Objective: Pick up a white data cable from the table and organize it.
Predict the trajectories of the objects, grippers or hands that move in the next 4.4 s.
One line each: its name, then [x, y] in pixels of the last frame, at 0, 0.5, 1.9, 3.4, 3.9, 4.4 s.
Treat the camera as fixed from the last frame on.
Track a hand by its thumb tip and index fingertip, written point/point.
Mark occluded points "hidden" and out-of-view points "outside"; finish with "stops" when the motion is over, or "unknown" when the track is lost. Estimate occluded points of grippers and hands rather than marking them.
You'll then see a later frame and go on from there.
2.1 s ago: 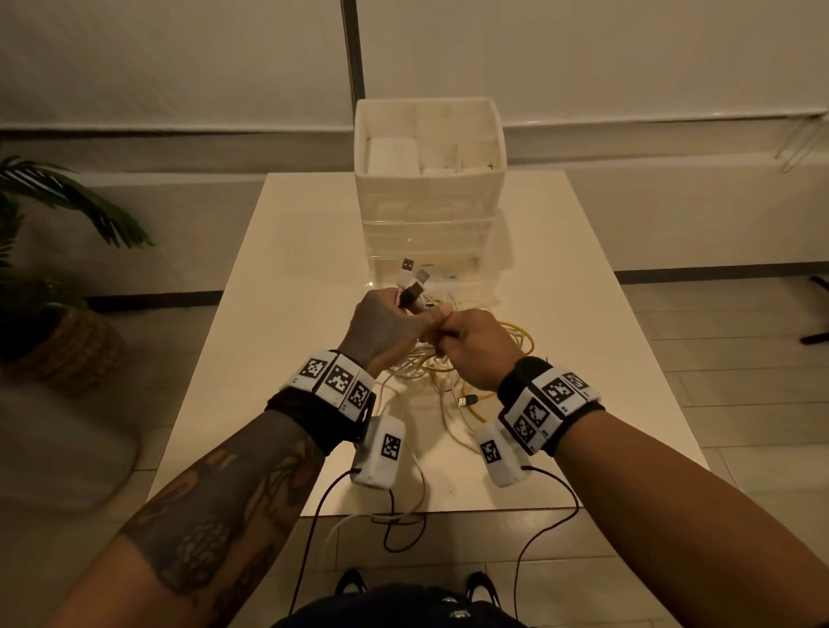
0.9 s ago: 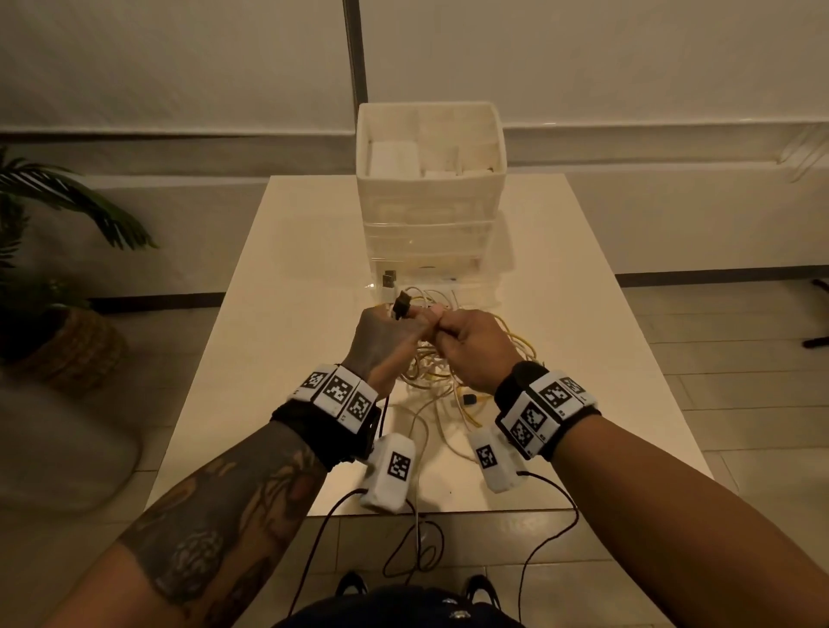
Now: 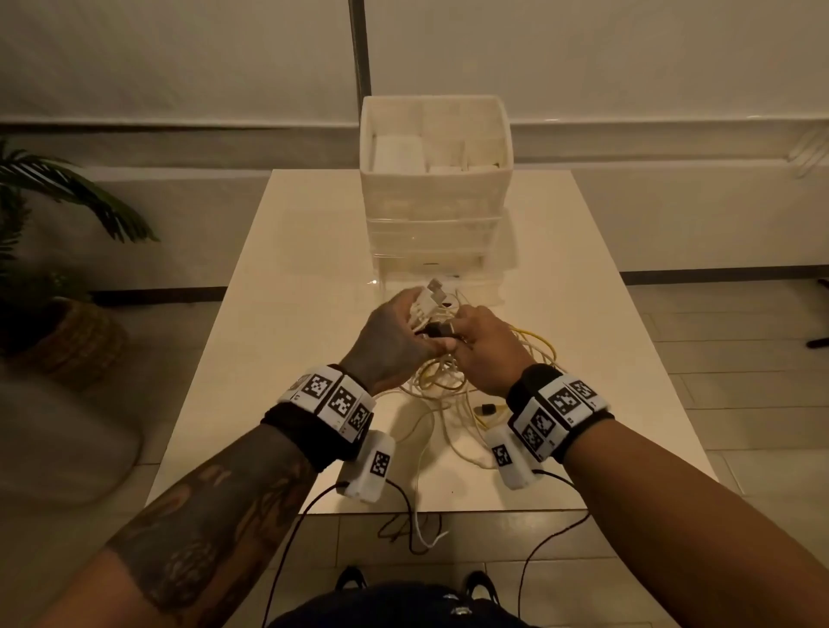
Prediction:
bunch of white and black USB cables: [433, 313] [372, 267] [382, 278] [390, 267] [419, 306] [392, 281]
tangle of white and yellow cables: [447, 370] [442, 346] [439, 356] [443, 361] [443, 369] [443, 374]
left hand: [458, 347]/[440, 306] [396, 262]/[393, 285] [397, 279]/[402, 287] [407, 273]/[407, 290] [426, 329]/[438, 312] [421, 291]/[424, 304]
right hand: [441, 338]/[436, 344] [454, 343]/[461, 359] [458, 319]/[461, 330] [432, 349]/[433, 358] [447, 299]/[449, 320] [429, 321]/[428, 343]

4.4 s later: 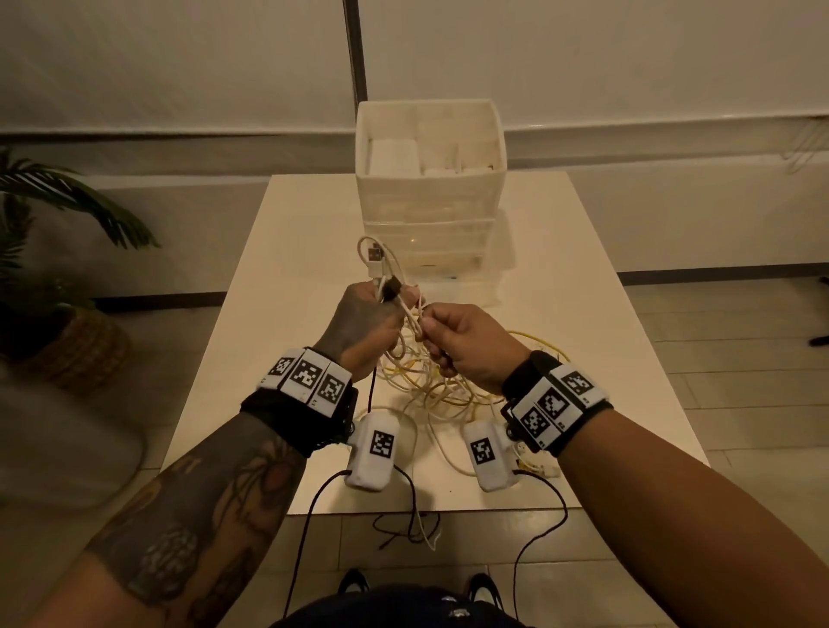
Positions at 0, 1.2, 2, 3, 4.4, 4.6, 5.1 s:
bunch of white and black USB cables: [386, 282] [413, 310] [365, 258] [423, 305] [406, 297] [396, 294] [374, 278]
left hand: [415, 291]/[418, 304] [429, 333]/[436, 330] [393, 253]/[395, 265] [433, 333]/[437, 335] [431, 305]/[432, 315] [422, 297]/[418, 319] [403, 293]/[396, 284]
right hand: [424, 321]/[422, 343] [438, 307]/[439, 321] [429, 356]/[439, 367] [441, 298]/[430, 310] [424, 337]/[413, 331] [433, 339]/[438, 309] [437, 325]/[449, 310]

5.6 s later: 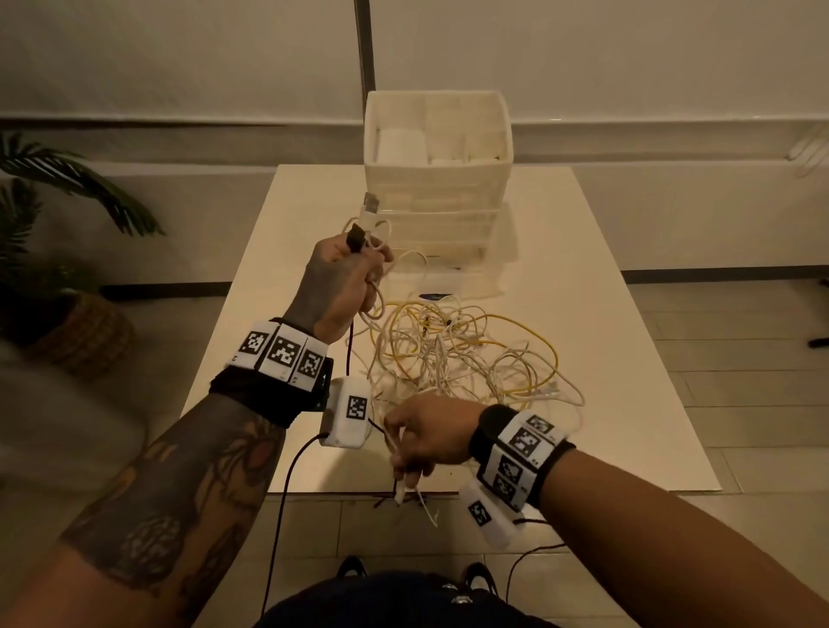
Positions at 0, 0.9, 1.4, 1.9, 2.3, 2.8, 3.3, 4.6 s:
bunch of white and black USB cables: [364, 238] [359, 233] [354, 236] [369, 255] [374, 265] [319, 206] [370, 271] [380, 298]
tangle of white and yellow cables: [453, 350] [453, 350] [453, 350] [453, 350] [453, 350] [453, 350] [453, 350] [441, 367]
left hand: [373, 263]/[386, 260] [378, 241]/[366, 272] [377, 252]/[355, 274] [381, 273]/[364, 293] [373, 276]/[369, 302] [342, 208]/[340, 240] [394, 265]/[383, 303] [397, 292]/[415, 338]
right hand: [393, 455]/[400, 458] [379, 350]/[395, 370] [390, 382]/[406, 400] [400, 299]/[389, 299] [401, 291]/[396, 304] [389, 438]/[372, 425] [451, 348]/[458, 367] [450, 347]/[474, 362]

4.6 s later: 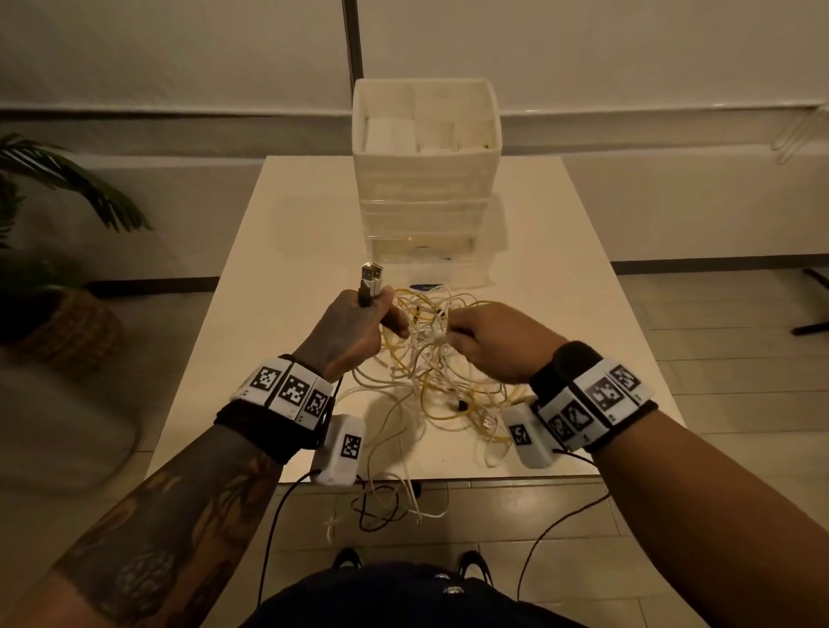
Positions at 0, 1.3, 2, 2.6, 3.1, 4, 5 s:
bunch of white and black USB cables: [369, 286] [410, 253] [363, 234] [379, 227] [412, 265] [408, 250] [410, 249]
tangle of white and yellow cables: [430, 352] [445, 352] [430, 348] [428, 345] [428, 337] [426, 333] [437, 320]
left hand: [386, 279]/[405, 326] [425, 290]/[431, 296] [390, 239]/[384, 268] [399, 233]/[384, 260] [419, 267]/[420, 302] [421, 259]/[425, 273] [423, 268]/[422, 289]
right hand: [440, 334]/[464, 348] [379, 267]/[407, 260] [401, 289]/[392, 295] [404, 310]/[405, 319] [417, 285]/[411, 285] [425, 291]/[420, 298] [432, 261]/[418, 260]

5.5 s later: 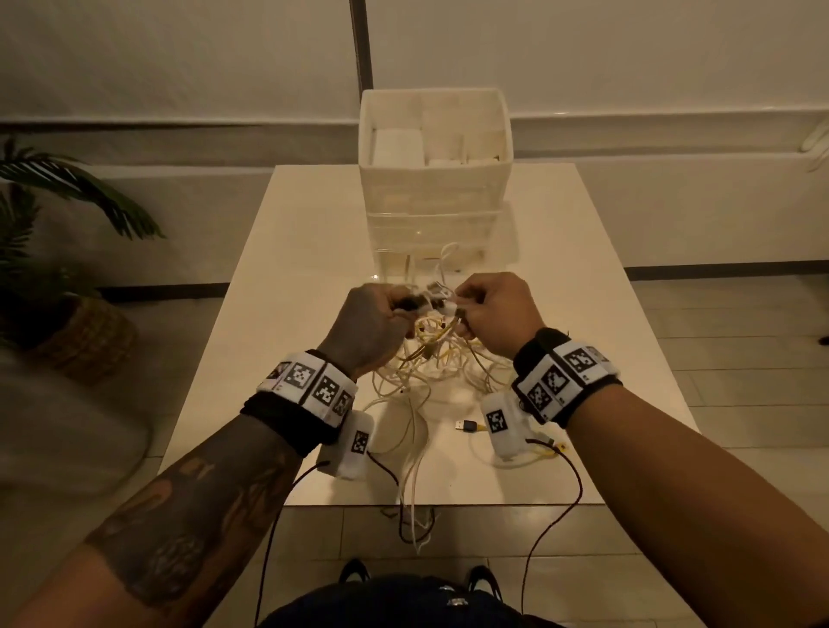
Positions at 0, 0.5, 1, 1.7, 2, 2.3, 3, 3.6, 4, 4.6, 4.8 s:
bunch of white and black USB cables: [422, 302] [416, 281] [373, 258] [382, 258] [372, 258] [388, 266] [329, 223] [299, 218] [321, 235] [334, 251] [339, 257]
tangle of white and yellow cables: [434, 350] [445, 351] [419, 353] [413, 360] [420, 364] [411, 375] [440, 393] stops
left hand: [416, 308]/[425, 318] [432, 297]/[435, 304] [396, 271]/[397, 281] [404, 271]/[407, 285] [390, 273]/[396, 281] [403, 279]/[403, 293] [335, 224]/[359, 235] [312, 219]/[319, 259] [346, 246]/[331, 280] [361, 257]/[330, 300] [366, 260]/[339, 297]
right hand: [453, 300]/[453, 308] [445, 281]/[432, 288] [444, 294]/[448, 303] [421, 331]/[420, 339] [428, 316]/[441, 333] [406, 332]/[419, 347] [409, 516]/[422, 529] [431, 525]/[443, 520] [462, 374]/[465, 382] [472, 376]/[484, 388] [479, 431]/[495, 449]

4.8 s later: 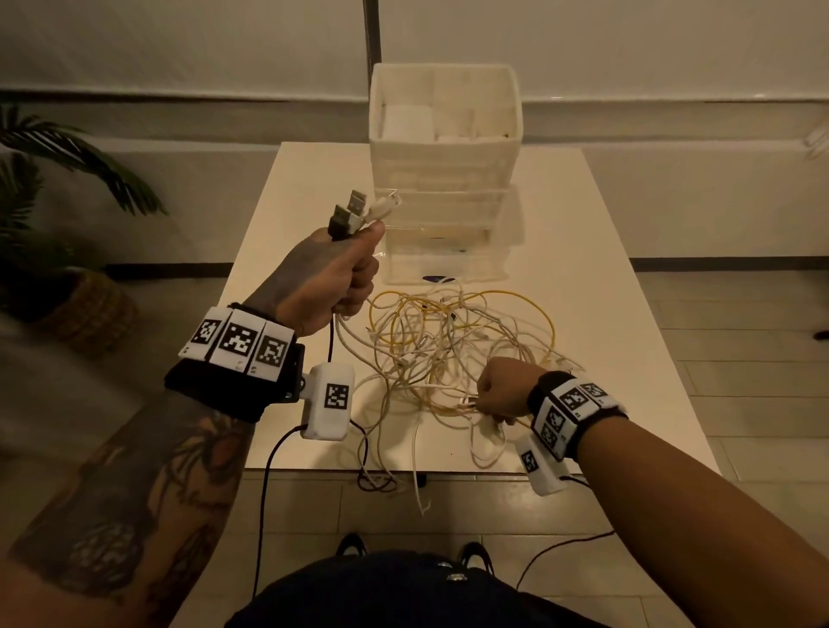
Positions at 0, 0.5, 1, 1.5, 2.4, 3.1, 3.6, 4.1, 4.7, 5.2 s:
bunch of white and black USB cables: [354, 219] [372, 231] [368, 237] [363, 228] [366, 232] [361, 233] [368, 237] [416, 237] [406, 225] [375, 214]
tangle of white and yellow cables: [447, 344] [447, 344] [447, 344] [447, 344] [447, 344] [447, 344] [453, 333] [464, 342] [464, 342] [461, 328]
left hand: [380, 224]/[353, 257] [395, 234]/[372, 270] [396, 231]/[375, 279] [388, 226]/[371, 268] [392, 229]/[377, 279] [392, 228]/[375, 278] [392, 229]/[407, 284] [445, 240]/[450, 288] [427, 226]/[438, 275] [407, 215]/[403, 253]
right hand: [481, 401]/[496, 418] [501, 394]/[496, 406] [499, 412]/[492, 410] [516, 404]/[502, 404] [492, 411]/[474, 404] [482, 413]/[485, 410] [485, 318]/[488, 320] [442, 247]/[436, 250] [438, 296]/[439, 313] [455, 303]/[480, 329]

